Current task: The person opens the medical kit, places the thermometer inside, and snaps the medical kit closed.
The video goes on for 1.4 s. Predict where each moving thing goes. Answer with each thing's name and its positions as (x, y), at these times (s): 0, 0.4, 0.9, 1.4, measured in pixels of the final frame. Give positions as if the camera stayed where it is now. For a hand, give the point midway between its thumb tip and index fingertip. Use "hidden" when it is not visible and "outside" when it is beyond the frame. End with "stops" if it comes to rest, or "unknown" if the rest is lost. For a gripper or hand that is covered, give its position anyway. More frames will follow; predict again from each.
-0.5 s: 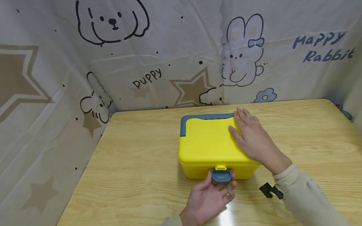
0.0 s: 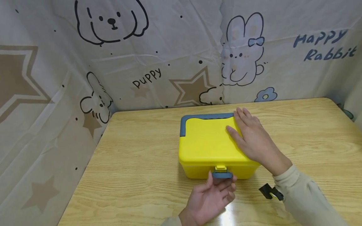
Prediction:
blue medical kit latch: (222, 175) (221, 171) (221, 168) (221, 168)

